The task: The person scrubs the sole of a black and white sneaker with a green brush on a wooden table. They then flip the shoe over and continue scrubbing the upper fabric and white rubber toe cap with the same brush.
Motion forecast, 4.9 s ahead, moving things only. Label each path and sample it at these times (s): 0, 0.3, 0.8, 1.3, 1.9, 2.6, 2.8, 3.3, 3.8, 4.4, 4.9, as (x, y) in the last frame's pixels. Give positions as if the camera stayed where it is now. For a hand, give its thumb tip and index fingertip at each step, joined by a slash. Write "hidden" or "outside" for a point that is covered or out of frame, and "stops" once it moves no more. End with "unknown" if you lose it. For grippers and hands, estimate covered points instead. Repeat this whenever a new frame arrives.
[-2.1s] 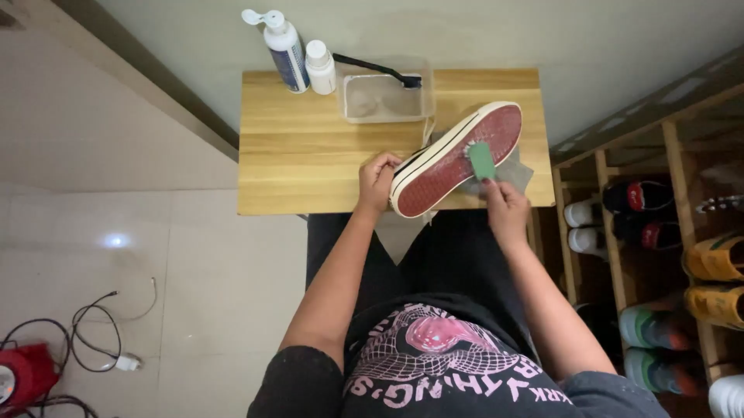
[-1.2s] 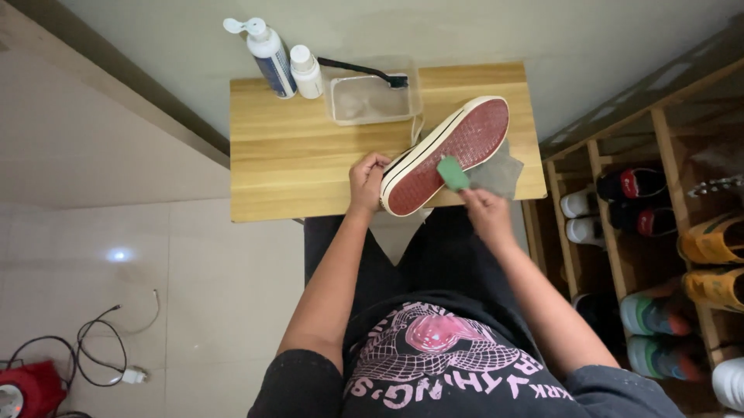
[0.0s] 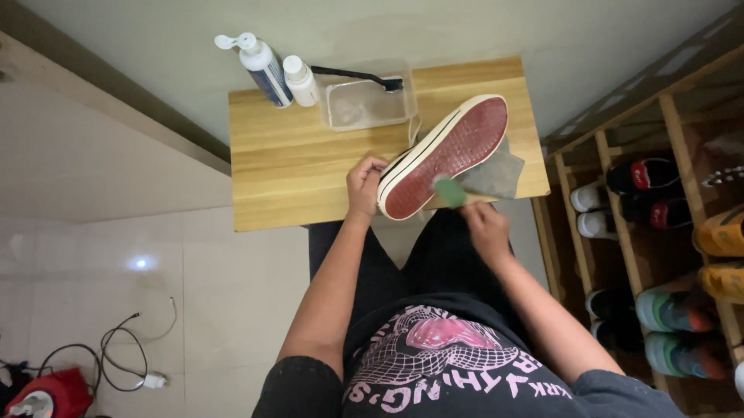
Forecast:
black and white sneaker with red sole: (443, 157) (443, 156) (443, 153) (442, 148) (441, 146) (438, 141) stops
green scrub brush: (456, 199) (455, 171) (409, 214) (425, 196) (451, 185) (483, 169) (503, 156) (519, 142) (520, 128) (513, 112) (506, 102)
right hand: (465, 207)/(466, 213) (461, 179)/(462, 189) (414, 219)/(422, 225) (431, 205)/(441, 210) (458, 200)/(456, 199) (487, 178)/(488, 190) (509, 162)/(509, 175) (526, 151)/(528, 159) (527, 136)/(527, 150) (518, 120)/(518, 128) (512, 111)/(511, 126)

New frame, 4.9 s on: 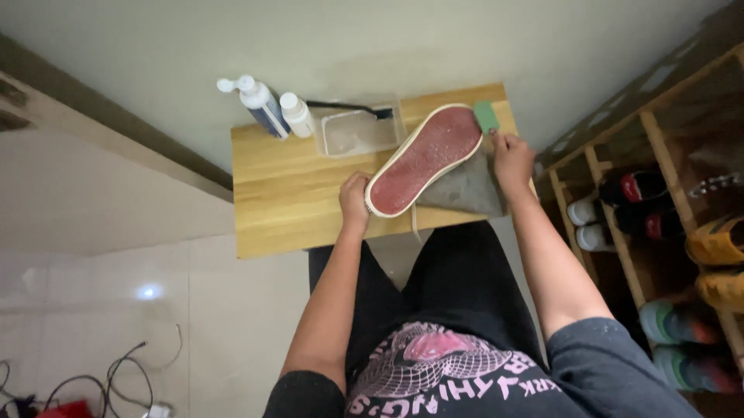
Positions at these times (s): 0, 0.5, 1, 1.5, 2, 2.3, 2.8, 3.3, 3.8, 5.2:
green scrub brush: (489, 124) (489, 123) (496, 140) (486, 149) (464, 163) (443, 169) (429, 179) (420, 204) (430, 187) (424, 220)
left hand: (364, 182)/(376, 183) (364, 181)/(374, 181) (365, 182)/(376, 181) (365, 181)/(376, 181) (366, 180)/(377, 180) (368, 183)/(371, 177) (369, 183)/(380, 181) (375, 192)/(386, 184) (374, 195)/(386, 190) (368, 189)/(379, 184)
right hand: (495, 132)/(496, 146) (501, 133)/(499, 149) (505, 150)/(505, 161) (494, 159)/(498, 170) (479, 177)/(480, 191) (456, 180)/(458, 191) (437, 188)/(448, 203) (428, 209)/(437, 219) (440, 196)/(440, 205) (431, 228)/(439, 238)

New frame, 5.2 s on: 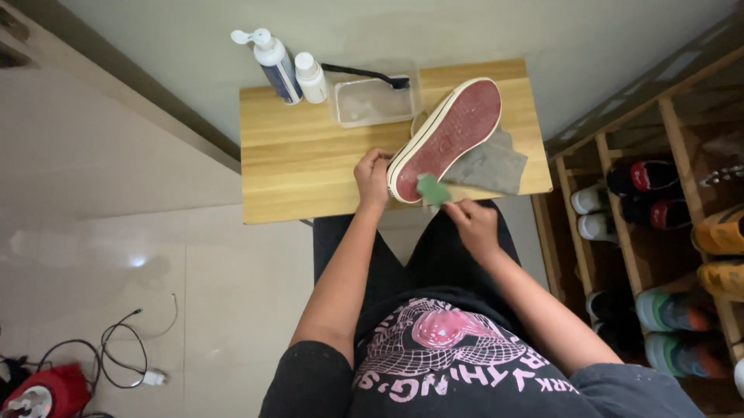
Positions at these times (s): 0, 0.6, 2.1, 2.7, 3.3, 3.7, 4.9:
green scrub brush: (438, 196) (462, 166) (473, 164) (463, 166) (480, 133) (484, 136) (489, 132)
right hand: (445, 205)/(452, 215) (466, 174)/(468, 186) (478, 171)/(484, 181) (469, 176)/(474, 187) (484, 138)/(497, 152) (489, 139)/(499, 155) (495, 137)/(510, 155)

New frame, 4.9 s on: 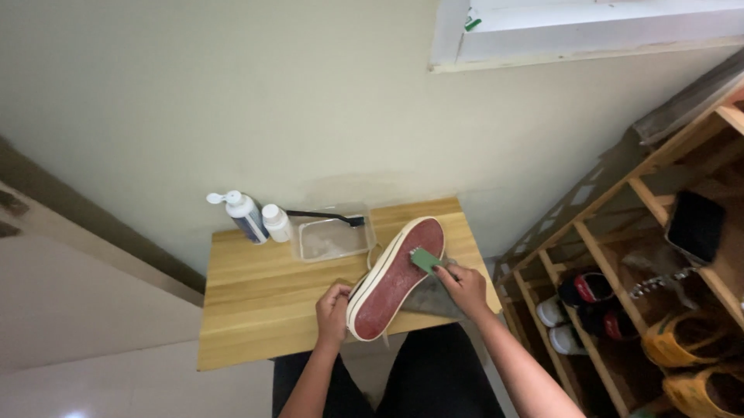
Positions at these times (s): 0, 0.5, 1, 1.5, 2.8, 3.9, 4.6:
green scrub brush: (431, 265) (430, 265) (431, 266) (432, 266) (415, 281) (403, 306) (422, 289)
right hand: (437, 269)/(454, 284) (437, 267)/(450, 284) (436, 266)/(449, 283) (438, 265)/(447, 282) (439, 300)/(430, 282) (414, 318)/(413, 328) (434, 306)/(426, 315)

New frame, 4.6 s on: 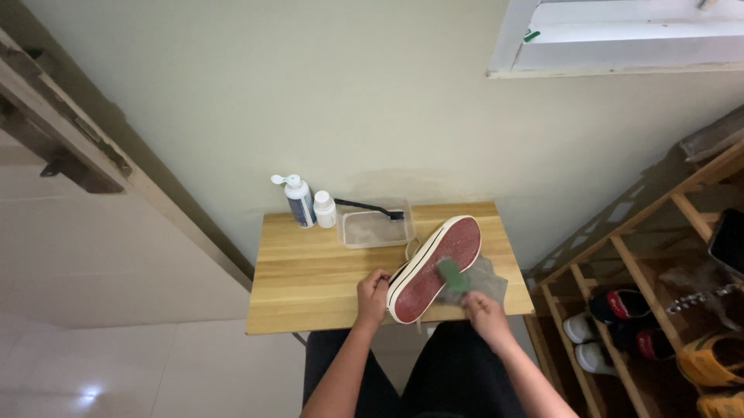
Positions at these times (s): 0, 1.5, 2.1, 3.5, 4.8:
black and white sneaker with red sole: (434, 267) (436, 266) (436, 267) (476, 257) (471, 261)
green scrub brush: (458, 282) (438, 301) (439, 292) (542, 345) (449, 320)
left hand: (386, 281)/(393, 283) (385, 282)/(394, 280) (385, 283)/(396, 279) (471, 300)/(468, 302) (460, 329)/(468, 325)
right hand: (469, 299)/(461, 307) (450, 317)/(448, 321) (450, 300)/(447, 313) (547, 357)/(530, 364) (460, 344)/(447, 338)

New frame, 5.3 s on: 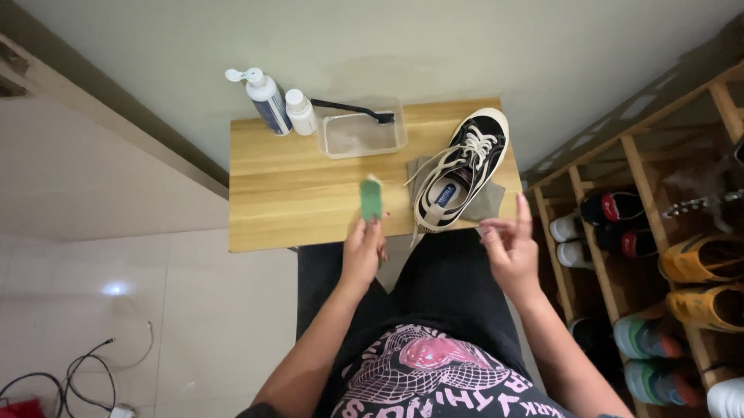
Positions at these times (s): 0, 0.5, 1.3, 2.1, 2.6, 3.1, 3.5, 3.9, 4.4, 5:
black and white sneaker with red sole: (463, 170) (463, 170) (463, 170) (473, 156) (479, 157) (471, 167) (462, 173) (456, 180) stops
green scrub brush: (372, 208) (438, 246) (515, 231) (524, 236) (517, 234) (525, 210) (491, 155) (508, 153) (471, 183) (465, 188)
left hand: (374, 217)/(384, 214) (454, 266)/(425, 213) (502, 289)/(497, 235) (448, 177)/(444, 170) (454, 172)/(461, 141) (431, 192)/(441, 158) (426, 200)/(434, 170) (427, 207)/(433, 175) (431, 208)/(426, 171) (428, 206)/(424, 175)
right hand: (489, 230)/(523, 194) (454, 260)/(491, 204) (498, 241)/(493, 247) (521, 248)/(511, 251) (514, 247)/(506, 250) (533, 224)/(529, 220) (494, 172)/(498, 161) (512, 171)/(514, 162) (474, 198)/(473, 188) (471, 200)/(469, 191)

